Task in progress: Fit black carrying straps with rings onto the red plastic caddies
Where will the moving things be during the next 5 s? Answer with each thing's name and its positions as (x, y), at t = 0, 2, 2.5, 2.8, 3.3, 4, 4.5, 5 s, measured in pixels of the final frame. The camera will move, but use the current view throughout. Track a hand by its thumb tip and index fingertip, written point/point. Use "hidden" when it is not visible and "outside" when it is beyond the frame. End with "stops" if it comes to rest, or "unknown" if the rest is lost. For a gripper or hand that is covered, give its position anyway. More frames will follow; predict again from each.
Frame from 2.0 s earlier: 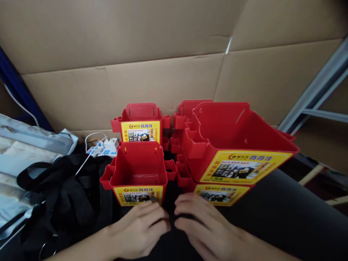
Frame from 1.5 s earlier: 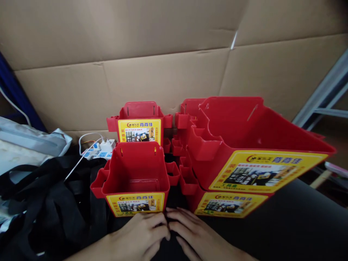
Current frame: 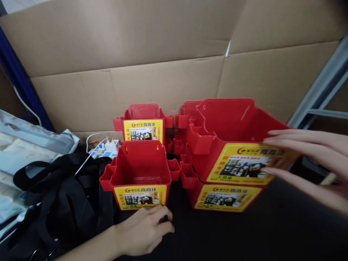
red plastic caddy with yellow label: (242, 141) (177, 236) (179, 224) stops
black carrying strap with ring: hidden (101, 225) (168, 133) (179, 132) (174, 144) (168, 149) (207, 103) (203, 174)
left hand: (165, 231)/(175, 231) (104, 206)/(108, 212) (172, 134)/(172, 134) (150, 149)/(136, 154) (172, 148)/(168, 151) (157, 147)/(163, 146) (115, 124)/(114, 127) (125, 103)/(112, 104)
right hand: (273, 164)/(264, 143) outside/(181, 233) (169, 137)/(167, 128) (233, 111)/(233, 117) (175, 144)/(170, 146) (167, 156)/(164, 131) unknown

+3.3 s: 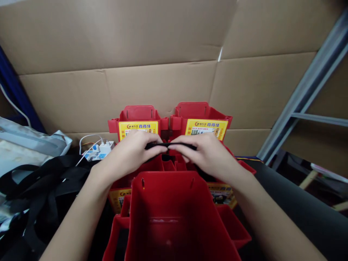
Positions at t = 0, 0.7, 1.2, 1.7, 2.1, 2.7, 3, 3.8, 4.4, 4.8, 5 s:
black carrying strap with ring: (170, 146) (164, 151) (201, 105) (197, 175) (225, 160) (227, 112) (204, 123) (196, 139) (206, 137) (206, 128) (210, 137)
left hand: (167, 150)/(164, 153) (152, 149)/(159, 148) (110, 125)/(109, 128) (120, 104)/(107, 105) (170, 144)/(171, 139) (185, 106)/(175, 119) (182, 100)/(179, 107) (189, 140)/(190, 116) (203, 142)/(201, 135) (185, 139)/(184, 119) (192, 132)/(187, 138)
right hand: (170, 145)/(165, 147) (162, 158)/(160, 133) unknown

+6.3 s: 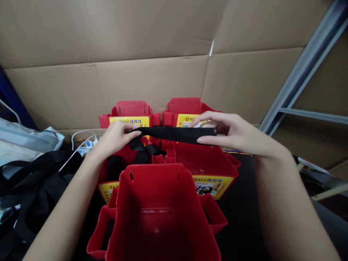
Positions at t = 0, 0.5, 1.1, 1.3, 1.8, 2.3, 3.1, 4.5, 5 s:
red plastic caddy with yellow label: (159, 215) (159, 215) (159, 213) (159, 214) (159, 214) (162, 219) (164, 220) (154, 215) (155, 216)
black carrying strap with ring: (174, 134) (164, 141) (156, 141) (156, 141) (157, 141) (153, 144) (155, 149) (130, 175) (144, 153)
left hand: (142, 132)/(140, 135) (161, 149)/(159, 137) (163, 171)/(159, 176) (163, 172)/(160, 176) (161, 171)/(160, 174) (179, 188)/(173, 195) (169, 215)/(159, 229) (83, 164)/(79, 171) (162, 183)/(159, 191)
right hand: (200, 140)/(193, 129) (185, 157)/(184, 167) (180, 163)/(173, 169) (178, 163)/(172, 166) (169, 162)/(178, 169) (175, 172)/(177, 173) (175, 171)/(175, 173) (174, 174)/(177, 177) (173, 174)/(171, 180)

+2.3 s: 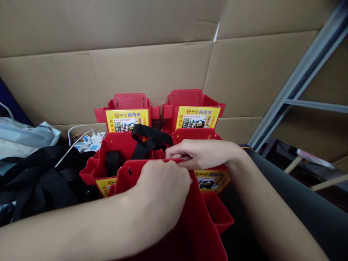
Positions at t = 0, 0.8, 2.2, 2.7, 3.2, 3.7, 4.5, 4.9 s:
red plastic caddy with yellow label: (162, 214) (164, 216) (154, 211) (155, 212) (155, 211) (153, 212) stops
black carrying strap with ring: (152, 138) (154, 143) (129, 170) (143, 147) (128, 171) (159, 173) (142, 178) (140, 174)
left hand: (180, 183)/(174, 190) (170, 212)/(158, 225) (78, 159)/(74, 167) (162, 179)/(159, 186) (81, 149)/(93, 132) (160, 176)/(159, 169) unknown
right hand: (176, 166)/(178, 167) (176, 166)/(175, 167) (174, 168)/(178, 172) (174, 168)/(172, 175) (180, 169)/(176, 175) (173, 168)/(170, 176) (164, 185)/(158, 175) (184, 193)/(181, 189)

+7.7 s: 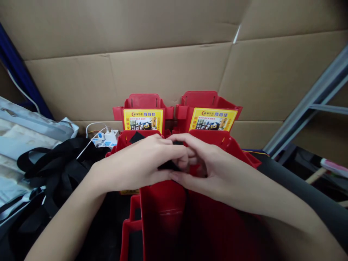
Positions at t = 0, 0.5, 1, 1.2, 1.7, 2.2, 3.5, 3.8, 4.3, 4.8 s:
red plastic caddy with yellow label: (188, 221) (188, 221) (181, 216) (180, 215) (176, 214) (176, 221) (177, 210) stops
black carrying strap with ring: (171, 168) (168, 178) (158, 177) (159, 176) (155, 177) (158, 183) (136, 150) (142, 200) (144, 197) (156, 209)
left hand: (177, 169)/(180, 171) (163, 172)/(161, 166) (144, 163)/(146, 167) (145, 165)/(145, 168) (145, 168)/(144, 169) (145, 170)/(144, 170) (120, 135)/(123, 137) (141, 154)/(149, 159) (144, 155)/(153, 159) (140, 154)/(147, 155)
right hand: (176, 170)/(166, 146) (176, 176)/(181, 187) (172, 181)/(178, 197) (174, 181)/(180, 197) (167, 183)/(174, 198) (159, 185)/(167, 198) (177, 160)/(165, 162) stops

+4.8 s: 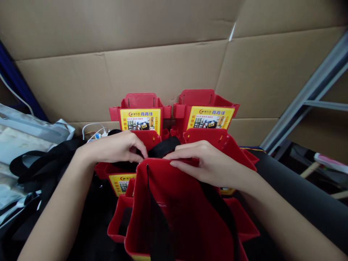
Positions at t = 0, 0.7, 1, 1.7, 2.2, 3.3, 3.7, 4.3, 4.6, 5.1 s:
red plastic caddy with yellow label: (177, 213) (180, 207) (177, 202) stops
black carrying strap with ring: (155, 210) (113, 143) (115, 105) (160, 121) (168, 123) (166, 109) (165, 110) (174, 106) (165, 107) (177, 105)
left hand: (138, 155)/(145, 156) (78, 103)/(76, 102) (116, 108)/(111, 107) (112, 131)/(113, 130) (154, 126)/(156, 131) (177, 97)/(168, 104) (173, 100)/(171, 104) (180, 120)/(171, 116) (156, 101)/(153, 105) (160, 114)/(161, 114)
right hand: (175, 161)/(164, 162) (176, 160)/(165, 163) (169, 143)/(160, 113) (197, 116)/(191, 116) (187, 122)/(184, 123) (179, 132)/(179, 114) (185, 157)/(179, 137) (184, 85)/(175, 78) (205, 96)/(190, 87) (198, 103)/(188, 100)

